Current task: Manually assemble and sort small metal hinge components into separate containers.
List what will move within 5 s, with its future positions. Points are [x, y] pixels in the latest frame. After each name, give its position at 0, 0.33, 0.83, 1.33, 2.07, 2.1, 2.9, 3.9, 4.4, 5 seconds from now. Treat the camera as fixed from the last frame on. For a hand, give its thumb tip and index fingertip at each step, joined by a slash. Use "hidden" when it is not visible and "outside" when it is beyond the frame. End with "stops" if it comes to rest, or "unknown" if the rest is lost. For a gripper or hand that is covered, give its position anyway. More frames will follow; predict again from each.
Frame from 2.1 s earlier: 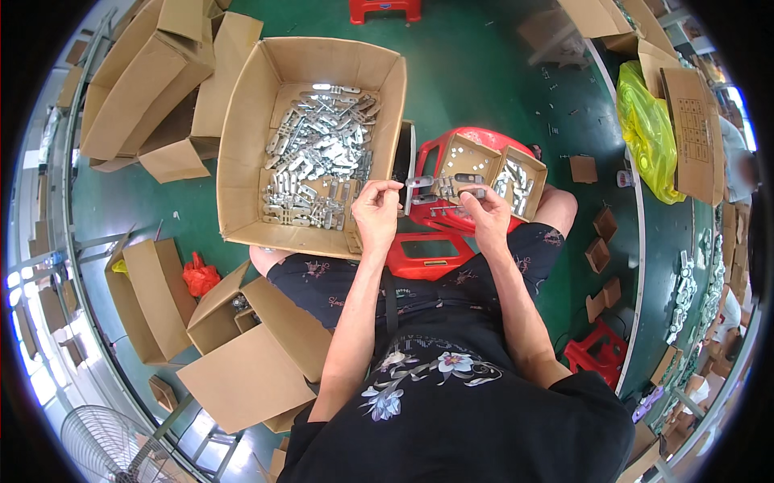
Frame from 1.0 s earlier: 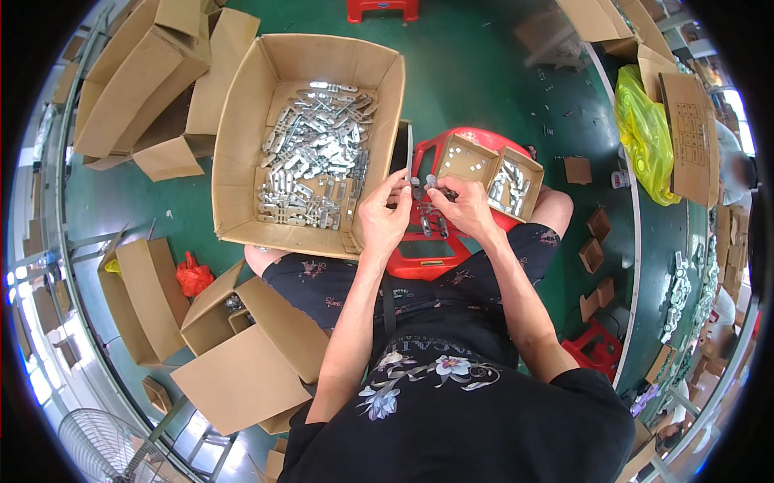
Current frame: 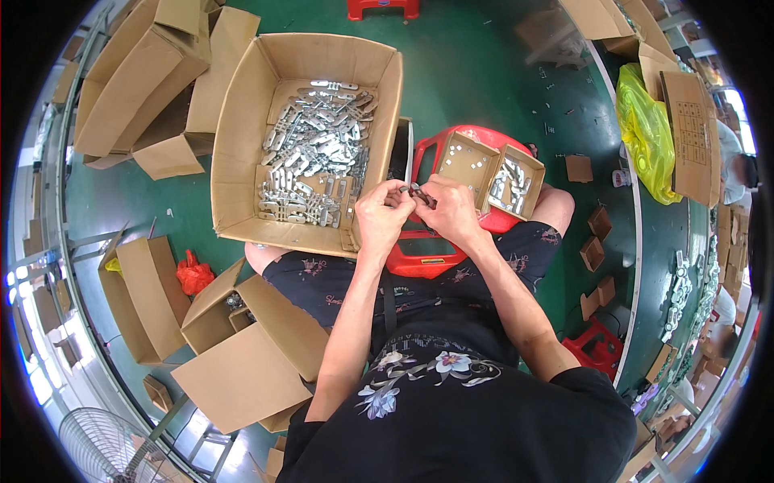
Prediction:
silver frame of small hinge parts: [422, 198] [423, 198] [431, 215] [426, 208] [419, 203] [419, 203] [430, 191] [415, 209] [408, 192] [405, 177]
left hand: [406, 193]/[405, 183] [402, 191]/[401, 182] [397, 188]/[402, 181] [414, 194]/[414, 182] [404, 196]/[406, 188] [403, 196]/[406, 187] [396, 191]/[407, 181] [404, 205]/[403, 201] [400, 195]/[399, 185] [399, 196]/[395, 197]
right hand: [419, 200]/[430, 201] [420, 200]/[430, 201] [430, 196]/[435, 198] [425, 204]/[429, 200] [418, 208]/[423, 207] [418, 208]/[422, 207] [442, 177]/[437, 174] [413, 169]/[412, 183] [513, 180]/[516, 180] [427, 177]/[417, 182]

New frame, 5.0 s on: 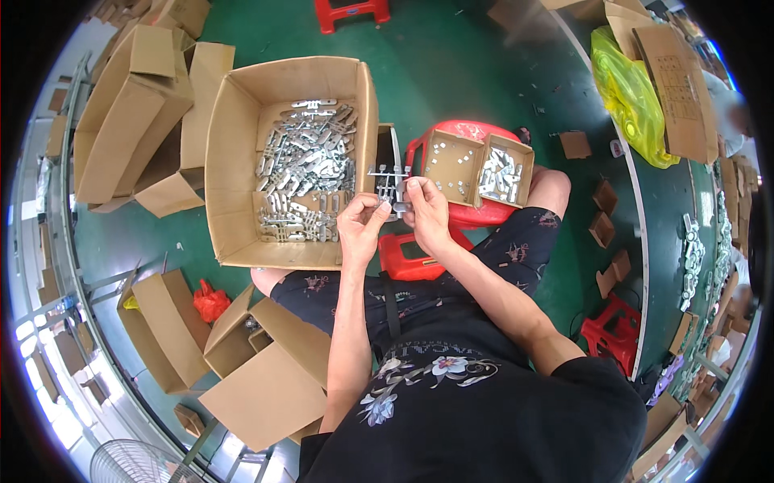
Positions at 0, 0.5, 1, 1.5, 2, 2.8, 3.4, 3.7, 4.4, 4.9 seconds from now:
silver frame of small hinge parts: [389, 185] [378, 181] [365, 180] [380, 182] hidden hidden hidden hidden hidden hidden
left hand: [386, 204]/[382, 206] [386, 204]/[387, 208] [373, 200]/[370, 206] [386, 204]/[382, 205] [394, 208]/[392, 203] [391, 206]/[392, 202] [387, 203]/[390, 201] [387, 200]/[391, 201] [412, 209]/[411, 207] [413, 208]/[412, 207]
right hand: [410, 181]/[403, 188] [393, 176]/[383, 187] [424, 190]/[434, 189] [449, 180]/[451, 171] [447, 160]/[448, 151] [452, 167]/[453, 163] [448, 169]/[450, 164] [400, 161]/[405, 145] [360, 167]/[357, 163] [351, 169]/[357, 171]

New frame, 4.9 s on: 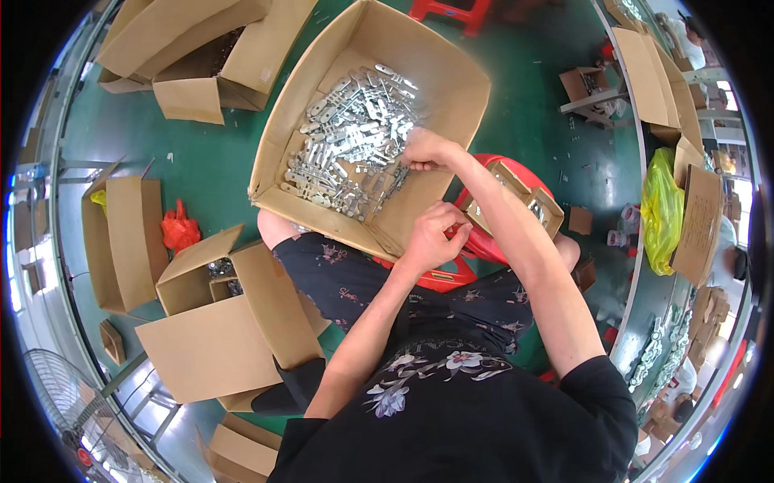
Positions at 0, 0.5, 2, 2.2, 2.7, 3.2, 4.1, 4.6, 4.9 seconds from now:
silver frame of small hinge parts: hidden [428, 168] [462, 180] [460, 177] [460, 180] [457, 182] [475, 179] [480, 183] [476, 188]
left hand: [467, 225]/[467, 222] [447, 198]/[446, 192] [452, 216]/[450, 215] [450, 216]/[449, 216] [448, 214]/[448, 209] [450, 212]/[448, 207] [449, 208]/[448, 205] stops
right hand: [408, 159]/[413, 164] [460, 193]/[462, 185] [464, 198]/[460, 198] [458, 204]/[455, 206] [457, 205]/[455, 208] [455, 206]/[455, 206] [465, 199]/[464, 198] [482, 201]/[480, 200] [466, 204]/[469, 200]

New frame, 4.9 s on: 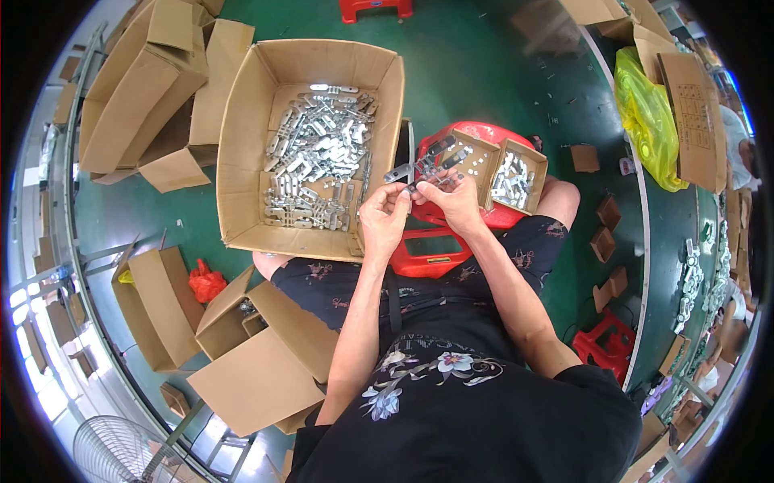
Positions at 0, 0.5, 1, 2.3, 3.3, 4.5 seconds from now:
silver frame of small hinge parts: [428, 165] [423, 189] [418, 195] [478, 156] [479, 163] [505, 185]
large open cardboard box of silver parts: [311, 151] [311, 151] [311, 151] [311, 151] [321, 142] [333, 145]
left hand: [405, 190]/[405, 186] [396, 190]/[399, 187] [395, 189]/[396, 179] [398, 186]/[398, 171] [360, 207]/[356, 182] [496, 172]/[495, 170]
right hand: [422, 184]/[425, 179] [412, 195]/[412, 189] [409, 194]/[412, 188] [479, 166]/[480, 169] [480, 175]/[480, 179] [511, 185]/[512, 188]

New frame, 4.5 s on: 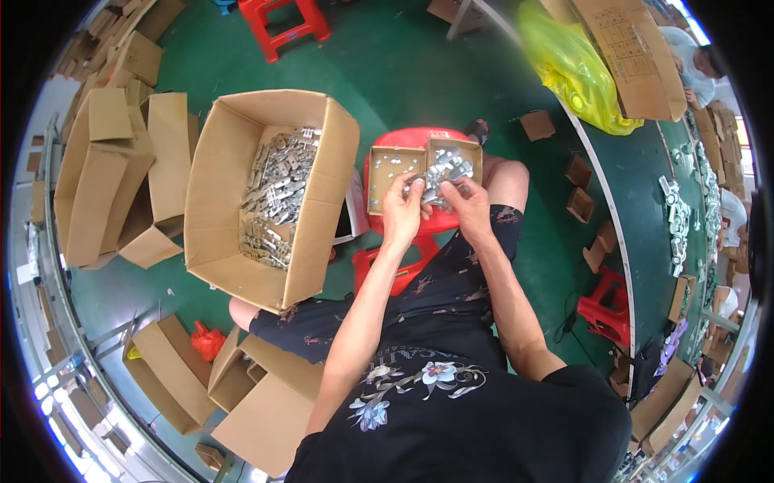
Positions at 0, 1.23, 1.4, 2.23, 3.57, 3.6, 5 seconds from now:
silver frame of small hinge parts: [435, 187] [471, 187] hidden hidden hidden hidden hidden
left hand: [421, 178]/[422, 175] [472, 172]/[476, 152] [480, 173]/[487, 156] [460, 163]/[458, 162] [392, 168]/[397, 167] [389, 169]/[393, 169] [307, 176]/[295, 173]
right hand: [441, 186]/[444, 188] [477, 189]/[478, 186] [469, 187]/[471, 182] [468, 168]/[469, 160] [409, 170]/[408, 168] [406, 173]/[405, 170] [352, 239]/[356, 230]

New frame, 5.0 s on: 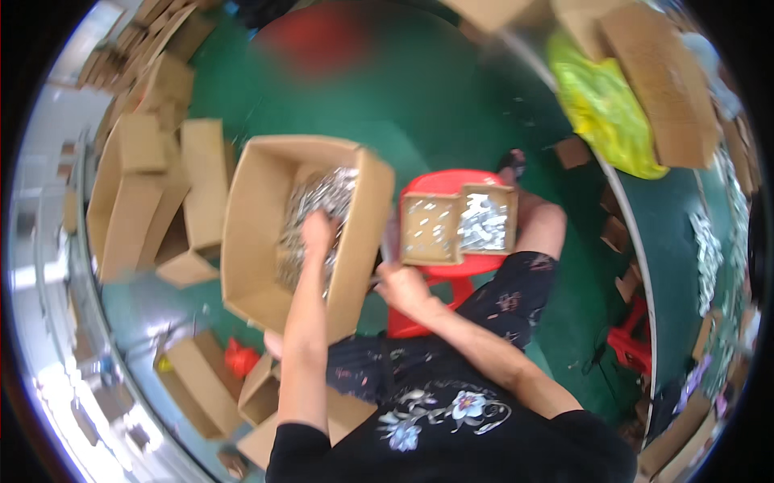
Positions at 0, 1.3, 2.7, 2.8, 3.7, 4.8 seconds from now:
right hand: [379, 285]/[384, 277] [384, 312]/[384, 303] [738, 186]/[749, 182] unknown

